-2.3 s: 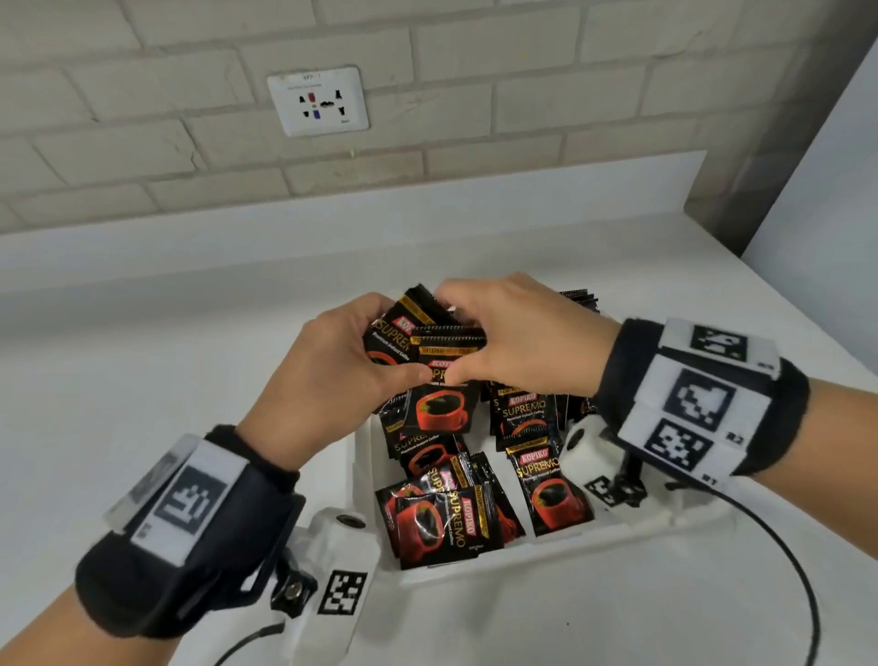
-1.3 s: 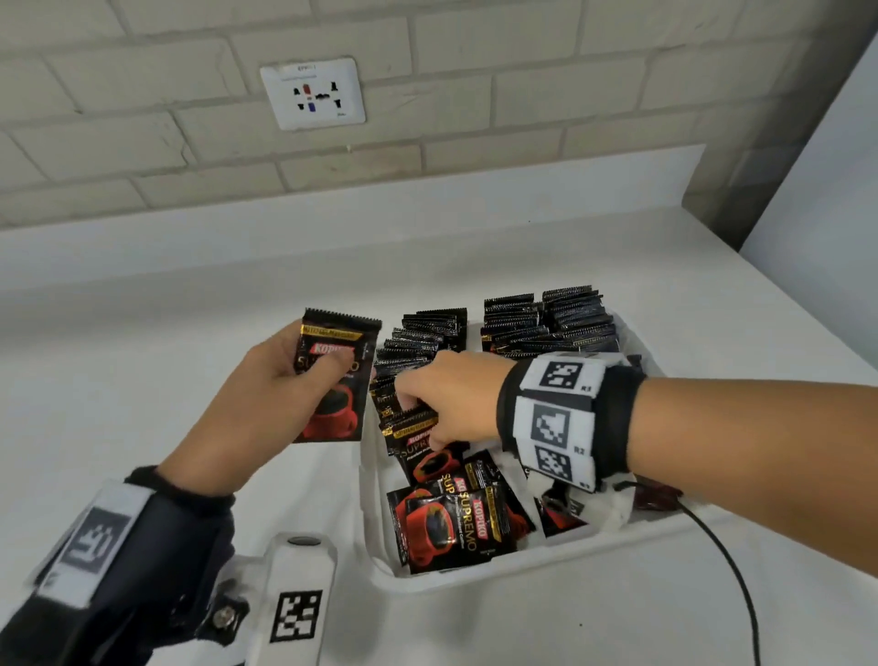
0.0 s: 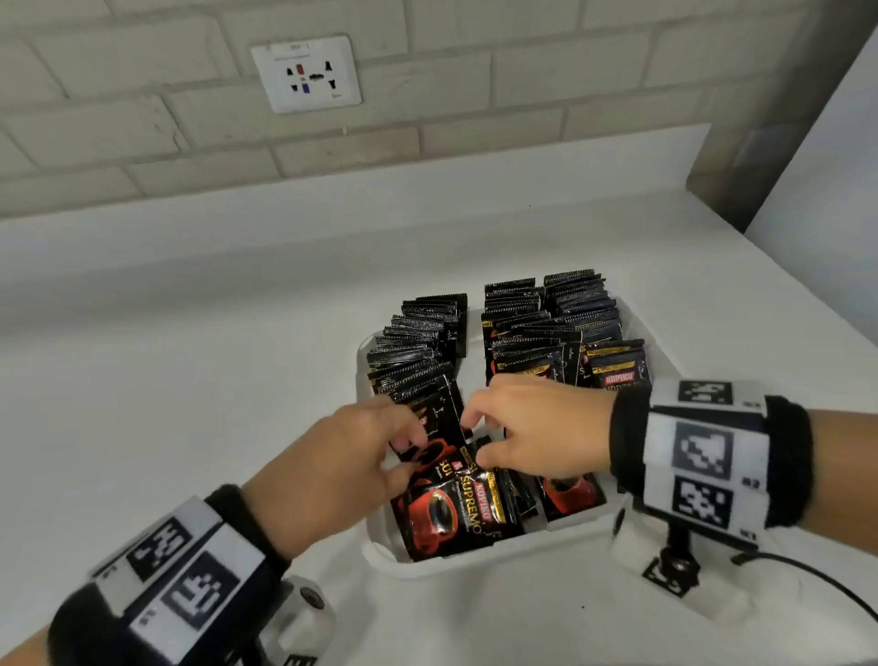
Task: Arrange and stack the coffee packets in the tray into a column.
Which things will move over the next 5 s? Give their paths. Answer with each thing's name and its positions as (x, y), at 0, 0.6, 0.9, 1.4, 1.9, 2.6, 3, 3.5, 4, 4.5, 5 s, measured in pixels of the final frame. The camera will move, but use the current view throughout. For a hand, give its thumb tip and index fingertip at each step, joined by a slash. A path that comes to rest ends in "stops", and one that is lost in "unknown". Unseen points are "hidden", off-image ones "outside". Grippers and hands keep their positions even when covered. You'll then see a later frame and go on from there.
thick bunch of black and red coffee packets: (457, 511) (445, 511) (444, 511) (439, 513) (446, 516) (432, 514) (432, 520) (432, 513) (424, 516) stops
left hand: (422, 457)/(438, 432) (432, 442)/(428, 322) (431, 448)/(435, 329) (435, 445)/(442, 326) (434, 443)/(442, 326) (433, 435)/(440, 319) (433, 434)/(440, 320) (434, 431)/(441, 319) (433, 434)/(441, 321) (425, 436)/(434, 323) (423, 433)/(429, 320)
right hand: (461, 452)/(447, 409) (456, 507)/(448, 428) (459, 533)/(448, 434) (442, 539)/(451, 437) (426, 518)/(488, 482) (435, 541)/(445, 463) (452, 521)/(437, 475) (438, 527)/(435, 489) (436, 539)/(424, 474) (423, 531)/(416, 483) (418, 532)/(412, 475)

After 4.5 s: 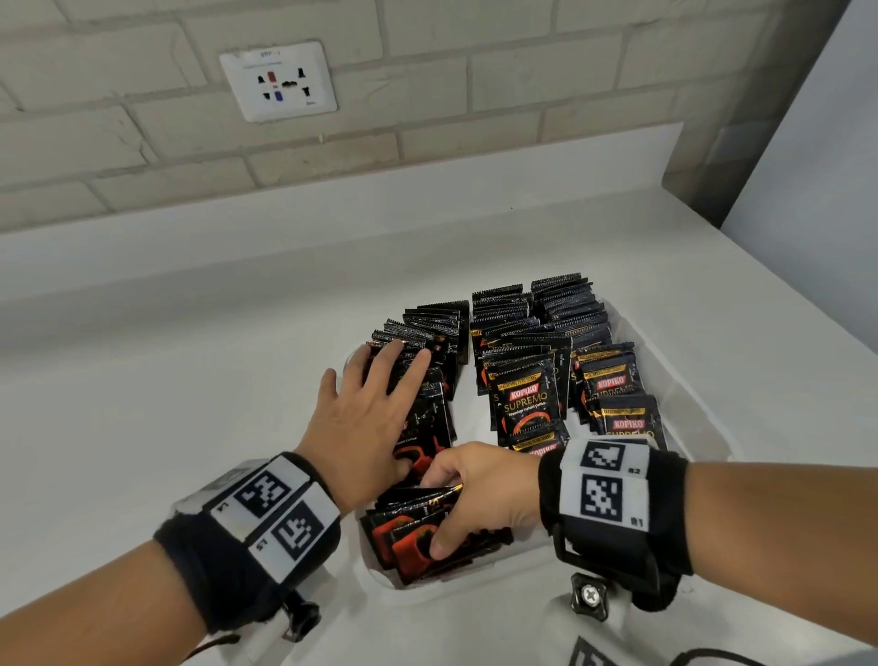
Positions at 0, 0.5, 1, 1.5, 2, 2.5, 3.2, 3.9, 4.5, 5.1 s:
thick bunch of black and red coffee packets: (425, 533) (422, 533) (436, 523) (667, 420) (739, 413) (711, 384) (738, 396) (779, 385) (772, 402) (630, 431)
row of upright black coffee packets: (425, 371) (425, 371) (425, 371) (425, 371) (430, 383) (418, 382) (416, 391) (437, 362) stops
left hand: (420, 450)/(424, 334) (418, 447)/(419, 331) (430, 481)/(402, 358) (420, 344)/(408, 274) (457, 339)/(465, 282) (431, 318)/(455, 303) (449, 337)/(461, 327) (392, 322)/(388, 278) (351, 457)/(349, 405) (595, 403)/(539, 263)
right hand: (424, 551)/(413, 500) (418, 552)/(409, 491) (449, 535)/(439, 525) (676, 496)/(628, 405) (846, 530)/(712, 408) (854, 519)/(678, 394) outside/(708, 412) (858, 474)/(723, 386) (852, 488)/(731, 402) (624, 461)/(605, 425)

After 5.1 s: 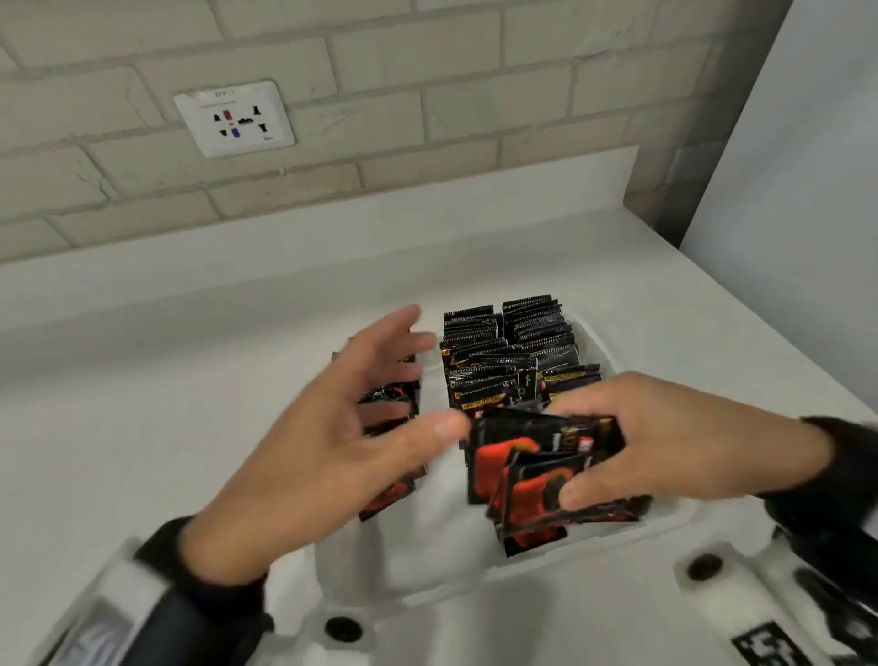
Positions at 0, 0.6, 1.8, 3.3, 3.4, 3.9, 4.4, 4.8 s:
thick bunch of black and red coffee packets: (549, 470) (448, 402) (469, 429) (165, 407) (172, 409) (370, 541) (347, 512) (353, 468)
single black and red coffee packet: (532, 540) (532, 540) (532, 540) (488, 440) (491, 442) hidden hidden hidden
left hand: (474, 459)/(445, 309) (468, 410)/(475, 406) (500, 445)/(471, 395) (202, 462)/(185, 363) (209, 474)/(201, 368) outside/(399, 524) (349, 592)/(367, 495) (368, 541)/(367, 464)
right hand: (542, 501)/(526, 464) (497, 347)/(504, 310) (504, 416)/(502, 394) (496, 432)/(488, 407) (497, 422)/(488, 395) (483, 408)/(490, 375) (475, 402)/(492, 372) (473, 383)/(488, 357)

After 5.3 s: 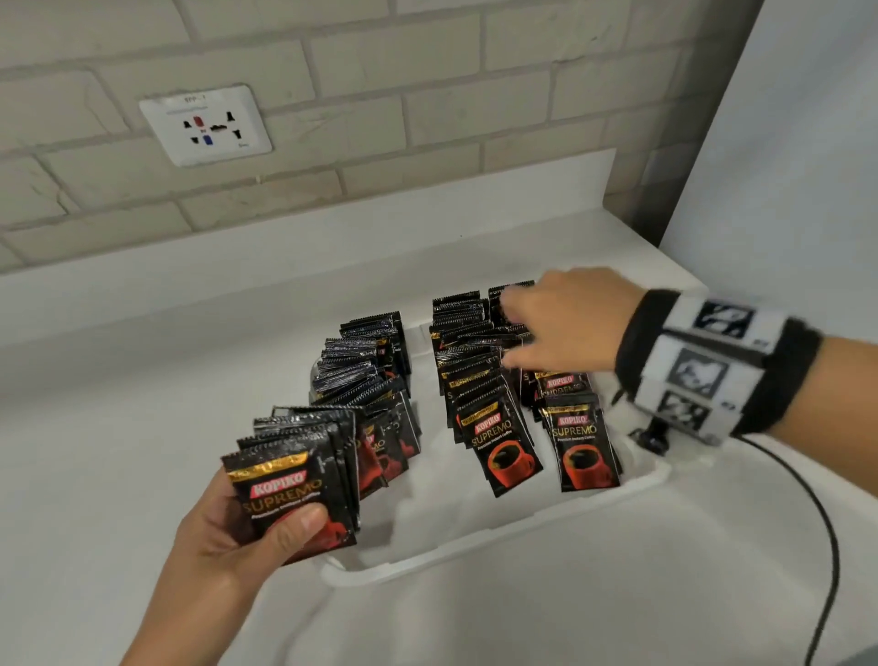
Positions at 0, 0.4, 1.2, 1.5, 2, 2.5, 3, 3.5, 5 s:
thick bunch of black and red coffee packets: (299, 483) (407, 395) (436, 400) (428, 399) (426, 401) (150, 391) (276, 410) (388, 390) (457, 390)
few black and red coffee packets: hidden hidden (469, 430) (478, 437) (466, 433) (381, 481) (377, 482) (410, 518) (410, 518)
left hand: (353, 536)/(314, 463) (451, 439)/(406, 366) (437, 404)/(426, 374) (419, 405)/(403, 373) (406, 411)/(397, 374) (139, 411)/(131, 386) (266, 426)/(249, 397) (385, 411)/(348, 364) (459, 419)/(428, 350)
right hand: (491, 340)/(505, 307) (425, 418)/(442, 373) (451, 404)/(464, 358) (464, 410)/(471, 361) (452, 408)/(463, 381) (381, 461)/(384, 433) (372, 445)/(380, 405) (404, 388)/(404, 366) (517, 403)/(485, 405)

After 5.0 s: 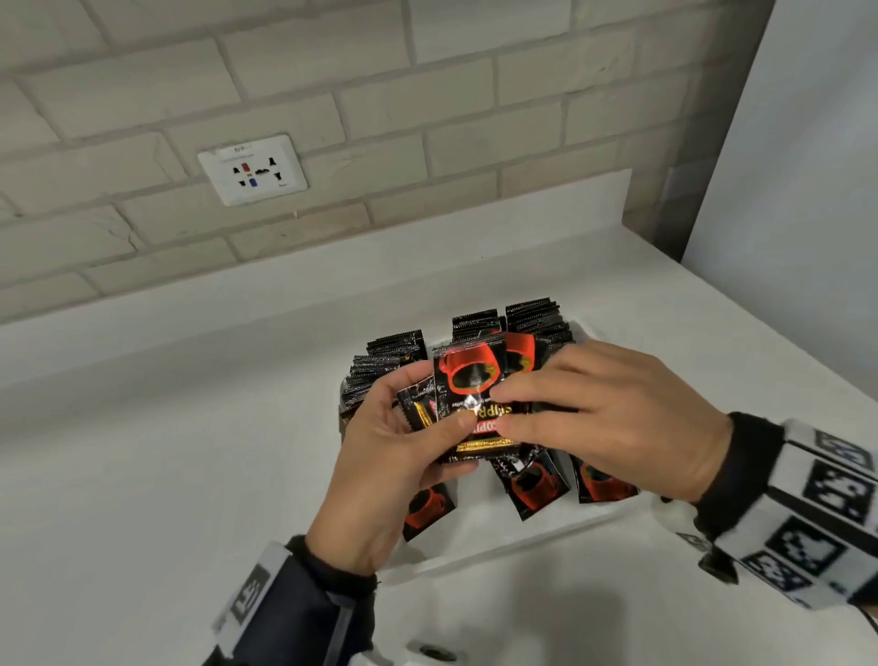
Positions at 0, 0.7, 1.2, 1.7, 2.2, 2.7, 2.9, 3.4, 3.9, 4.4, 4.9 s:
thick bunch of black and red coffee packets: (469, 398) (473, 427) (479, 382) (459, 319) (449, 363) (453, 369) (435, 378) (471, 405) (435, 387) (225, 397) (281, 415)
left hand: (470, 423)/(444, 362) (451, 437)/(442, 396) (471, 388)/(477, 366) (426, 304)/(427, 295) (423, 335)/(434, 324) (443, 363)/(457, 352) (426, 371)/(428, 359) (487, 387)/(467, 371) (449, 383)/(436, 333) (284, 378)/(287, 364) (313, 402)/(323, 392)
right hand: (524, 410)/(495, 412) (501, 403)/(502, 393) (479, 356)/(468, 337) (462, 297)/(467, 291) (489, 342)/(480, 316) (499, 348)/(491, 336) (534, 335)/(528, 326) (523, 389)/(532, 382) (446, 371)/(449, 307) (393, 491)/(392, 472) (372, 467)/(386, 437)

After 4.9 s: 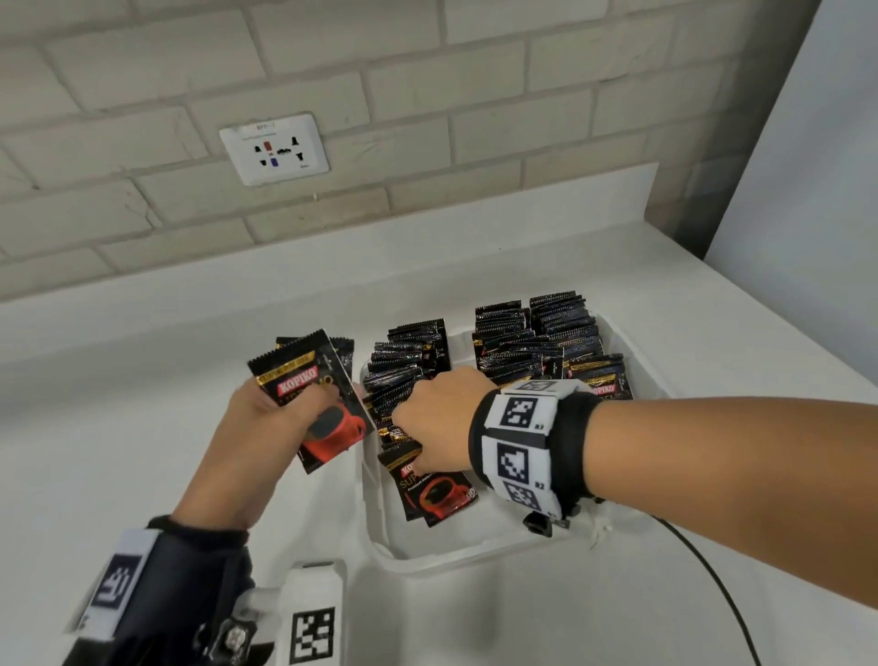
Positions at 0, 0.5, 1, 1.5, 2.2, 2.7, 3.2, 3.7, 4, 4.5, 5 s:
thick bunch of black and red coffee packets: (313, 398) (440, 387) (563, 456) (547, 445) (569, 464) hidden hidden hidden hidden hidden hidden
row of upright black coffee packets: (403, 384) (403, 384) (403, 384) (403, 384) (403, 384) (416, 415) (414, 410) (424, 405) (426, 406) (431, 423) (431, 424)
left hand: (340, 387)/(352, 377) (450, 394)/(440, 350) (546, 455)/(507, 388) (552, 456)/(501, 412) (443, 389)/(401, 350) (353, 320)/(357, 324) (346, 327)/(373, 340) (370, 325)/(432, 341) (385, 321)/(427, 332) (448, 475)/(423, 391) (454, 486)/(429, 381)
right hand: (395, 455)/(409, 425) (441, 350)/(433, 319) (540, 443)/(552, 423) (526, 417)/(538, 393) (519, 384)/(496, 352) (413, 319)/(437, 327) (432, 303)/(446, 315) (440, 299)/(440, 323) (434, 300)/(440, 315) (464, 372)/(440, 374) (453, 384)/(442, 375)

